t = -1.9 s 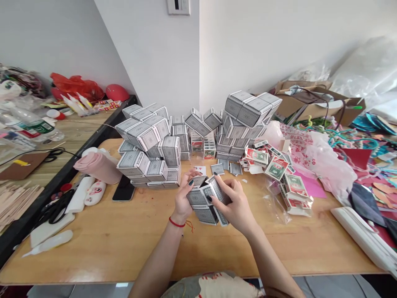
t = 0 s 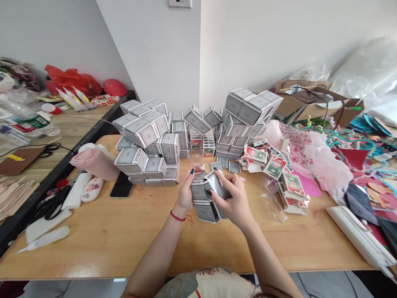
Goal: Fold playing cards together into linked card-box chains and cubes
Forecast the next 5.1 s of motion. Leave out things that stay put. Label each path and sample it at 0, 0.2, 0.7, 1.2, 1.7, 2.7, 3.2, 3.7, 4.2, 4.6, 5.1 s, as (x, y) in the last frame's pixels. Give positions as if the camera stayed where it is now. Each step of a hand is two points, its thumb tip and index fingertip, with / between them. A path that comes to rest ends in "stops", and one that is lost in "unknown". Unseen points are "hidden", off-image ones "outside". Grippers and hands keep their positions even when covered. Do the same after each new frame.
linked chain of folded gray playing-card boxes: (208, 197) (208, 196) (207, 198) (207, 199) (207, 200) (210, 200) (209, 202) (211, 204) (210, 199) (197, 183) (198, 179)
left hand: (194, 172)/(200, 168) (194, 172)/(199, 169) (193, 173)/(198, 170) (193, 174)/(197, 169) (196, 180)/(201, 175) (192, 177)/(203, 178) (194, 175)/(202, 177) (194, 174)/(203, 177) (190, 172)/(199, 174) (174, 172)/(182, 169) (168, 177)/(178, 170)
right hand: (213, 191)/(214, 172) (213, 191)/(214, 171) (212, 192)/(214, 173) (210, 194)/(212, 177) (215, 197)/(220, 186) (216, 188)/(226, 184) (213, 196)/(217, 190) (212, 194)/(217, 191) (212, 185)/(215, 173) (223, 194)/(219, 196) (215, 194)/(218, 181)

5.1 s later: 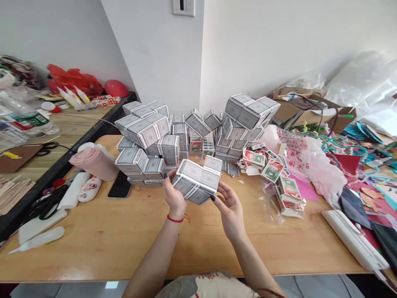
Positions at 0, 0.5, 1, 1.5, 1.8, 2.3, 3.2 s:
linked chain of folded gray playing-card boxes: (198, 180) (208, 183) (209, 184) (212, 183) (211, 183) (209, 183) (208, 182)
left hand: (168, 178)/(178, 171) (170, 178)/(182, 174) (171, 178)/(184, 175) (178, 177)/(190, 177) stops

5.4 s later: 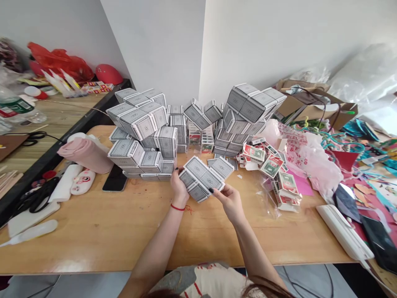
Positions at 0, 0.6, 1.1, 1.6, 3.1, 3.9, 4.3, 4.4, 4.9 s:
linked chain of folded gray playing-card boxes: (205, 177) (207, 179) (210, 181) (208, 180) (210, 177) (212, 175) stops
left hand: (178, 170)/(184, 170) (177, 170)/(185, 169) (194, 192)/(194, 183) (194, 191)/(193, 181) (198, 195)/(198, 181) (197, 194)/(206, 187) (199, 193)/(204, 182) (199, 193)/(203, 181) (202, 192)/(203, 180)
right hand: (212, 190)/(212, 189) (211, 194)/(209, 191) (220, 193)/(218, 190) (220, 193)/(217, 189) (219, 191)/(233, 178) (207, 189)/(228, 169) (212, 188)/(235, 174) (212, 188)/(236, 176) (214, 187)/(237, 178)

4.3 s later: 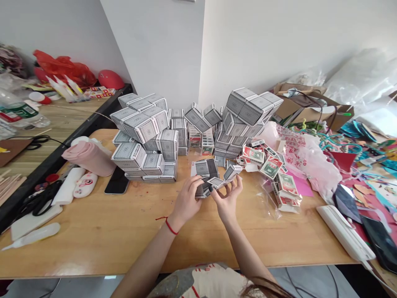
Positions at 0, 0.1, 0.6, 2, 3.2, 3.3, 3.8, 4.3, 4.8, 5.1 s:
left hand: (200, 194)/(205, 183) (200, 194)/(204, 182) (203, 193)/(204, 181) (201, 193)/(206, 179) (203, 194)/(208, 187) (203, 194)/(208, 188) (204, 195)/(209, 189) (205, 199)/(210, 191) (208, 202)/(210, 188) (207, 200)/(209, 185)
right hand: (213, 189)/(235, 176) (213, 189)/(237, 177) (215, 188)/(238, 179) (212, 189)/(234, 175) (208, 200)/(231, 180) (208, 201)/(230, 180) (220, 190)/(229, 179) (220, 189)/(229, 178) (218, 188)/(228, 175) (216, 188)/(227, 174)

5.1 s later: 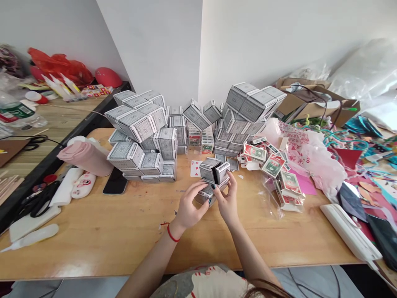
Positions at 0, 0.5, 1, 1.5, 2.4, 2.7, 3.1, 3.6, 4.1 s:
left hand: (207, 201)/(209, 185) (210, 195)/(200, 184) (204, 195)/(198, 181) (201, 190)/(203, 182) (201, 189)/(207, 184) (202, 190)/(209, 185) (202, 190)/(209, 186) (206, 194)/(211, 184) (205, 195)/(210, 186)
right hand: (216, 187)/(228, 173) (218, 185)/(231, 174) (214, 189)/(229, 175) (210, 195)/(228, 175) (209, 195)/(224, 175) (210, 196)/(226, 176) (209, 196)/(223, 177) (211, 192)/(221, 176) (211, 193)/(220, 176)

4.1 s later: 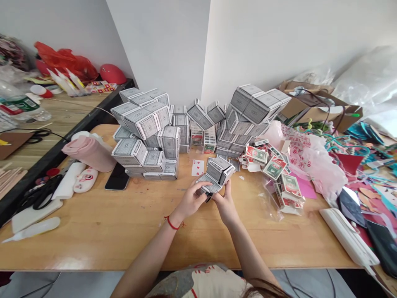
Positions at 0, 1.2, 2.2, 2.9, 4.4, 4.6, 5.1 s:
right hand: (212, 193)/(222, 176) (213, 192)/(226, 174) (209, 191)/(225, 177) (212, 190)/(225, 180) (216, 193)/(214, 180) stops

